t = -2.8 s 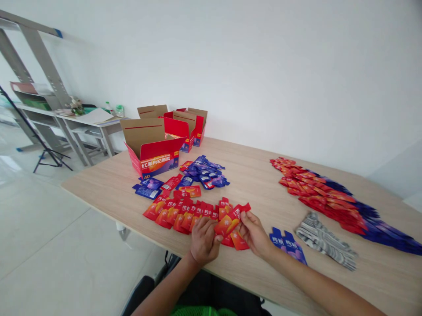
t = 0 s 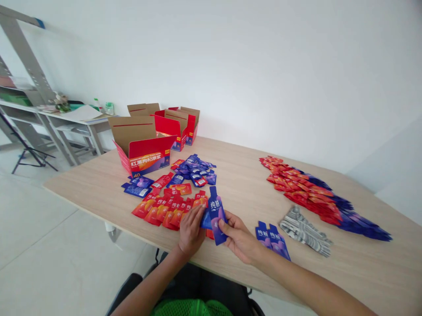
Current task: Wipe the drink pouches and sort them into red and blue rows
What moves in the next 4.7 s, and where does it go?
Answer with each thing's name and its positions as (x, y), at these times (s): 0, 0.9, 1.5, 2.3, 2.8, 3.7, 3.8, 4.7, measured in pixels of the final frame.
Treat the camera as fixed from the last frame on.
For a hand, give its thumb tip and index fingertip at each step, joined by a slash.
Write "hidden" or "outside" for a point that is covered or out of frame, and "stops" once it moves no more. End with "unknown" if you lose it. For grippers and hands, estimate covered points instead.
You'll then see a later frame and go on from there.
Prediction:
red drink pouch: (227, 232) (227, 232) (227, 232) (228, 231) (227, 242) (218, 203) (213, 203) (220, 209)
blue drink pouch: hidden (273, 220) (263, 236) (255, 235) stops
blue drink pouch: (206, 219) (224, 227) (216, 224) (217, 224) (212, 219) (228, 238) (228, 237) (233, 239)
left hand: (204, 221)/(205, 207) (212, 231)/(219, 222) (216, 229)/(214, 232) (215, 232)/(212, 223) (209, 231)/(202, 217) (223, 246)/(225, 236) (223, 246)/(225, 237) (227, 250)/(228, 241)
right hand: (219, 221)/(215, 216) (280, 219)/(275, 233) (264, 230)/(264, 228) (225, 243)/(223, 230) (234, 261)/(225, 247) (225, 208)/(218, 201) (218, 207)/(212, 202) (223, 224)/(217, 203)

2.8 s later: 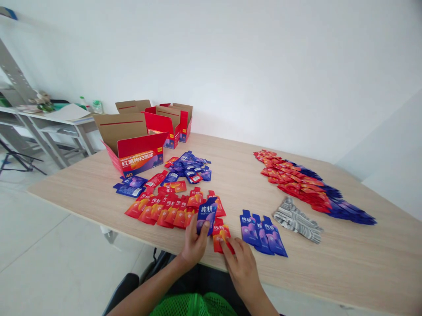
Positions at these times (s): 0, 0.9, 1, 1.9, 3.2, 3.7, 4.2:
red drink pouch: (221, 236) (212, 199) (207, 199) (214, 204) hidden (206, 200) (206, 200)
blue drink pouch: (206, 215) (222, 232) (222, 232) (227, 233) (225, 232) (213, 220) (231, 220)
left hand: (204, 226)/(196, 213) (217, 240)/(219, 231) (217, 241)/(219, 232) (221, 244)/(222, 235) (219, 243)/(221, 233) (210, 229)/(208, 220) (217, 236)/(216, 223)
right hand: (229, 254)/(220, 241) (219, 203)/(213, 197) (213, 203)/(207, 198) (219, 219)/(212, 199) (186, 203)/(183, 196) (223, 210)/(207, 212) (237, 219)/(236, 232)

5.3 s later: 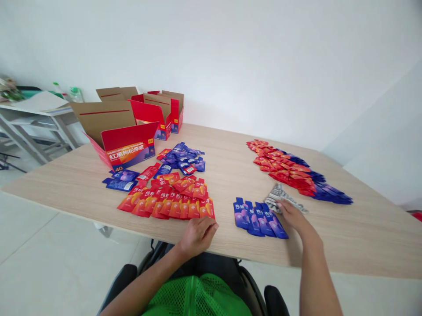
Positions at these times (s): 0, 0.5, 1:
gray striped work glove: (284, 199) (315, 216) (325, 225)
right hand: (282, 205)/(277, 202) (304, 217)/(300, 216) (263, 223)/(265, 212)

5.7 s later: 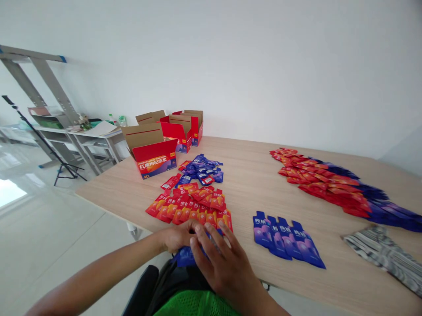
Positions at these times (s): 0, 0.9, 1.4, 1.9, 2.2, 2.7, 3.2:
blue drink pouch: (185, 257) (259, 220) (252, 224) (248, 224) (246, 216) (246, 216) hidden
blue drink pouch: (192, 248) (229, 258) (228, 253) (229, 253) (228, 242) (252, 232) (239, 226)
left hand: (203, 241)/(198, 244) (222, 216)/(227, 235) (219, 212)/(225, 227) (221, 215)/(224, 225) (222, 214)/(223, 219) (242, 234)/(246, 240) (231, 230)/(237, 245)
right hand: (199, 255)/(190, 246) (262, 217)/(258, 215) (253, 227)/(253, 218) (248, 225)/(245, 217) (227, 253)/(226, 231) (256, 225)/(257, 216) (240, 230)/(238, 222)

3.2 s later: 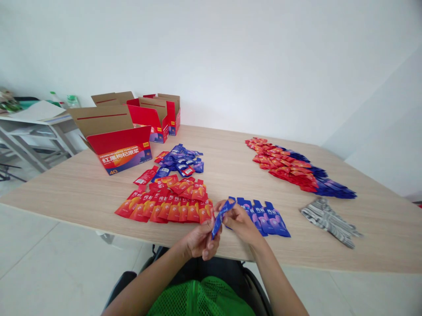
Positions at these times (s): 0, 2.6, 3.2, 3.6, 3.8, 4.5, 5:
left hand: (213, 222)/(220, 235) (221, 221)/(220, 234) (221, 221)/(218, 235) (222, 221)/(218, 234) (223, 222)/(218, 235) (222, 221)/(218, 234) (222, 218)/(219, 233)
right hand: (223, 221)/(220, 212) (167, 225)/(160, 216) (170, 184)/(171, 177) (171, 186)/(171, 180) (171, 179)/(171, 177) (165, 191)/(167, 190) (173, 195)/(174, 182)

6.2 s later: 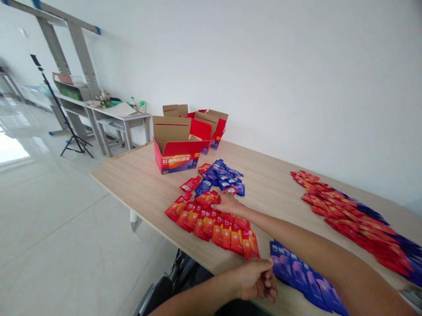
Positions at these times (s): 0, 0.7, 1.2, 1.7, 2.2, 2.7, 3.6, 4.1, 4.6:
left hand: (271, 257)/(267, 275) (272, 257)/(267, 275) (275, 260)/(269, 278) (284, 275)/(274, 294) (284, 277)/(273, 294) (285, 278)/(275, 295) (289, 282)/(276, 301) stops
right hand: (211, 206)/(216, 199) (212, 206)/(215, 198) (219, 203)/(222, 196) (212, 206)/(217, 201) (219, 205)/(218, 206) (225, 218)/(215, 209) (217, 189)/(217, 175) (220, 186)/(220, 177) (227, 188)/(224, 179)

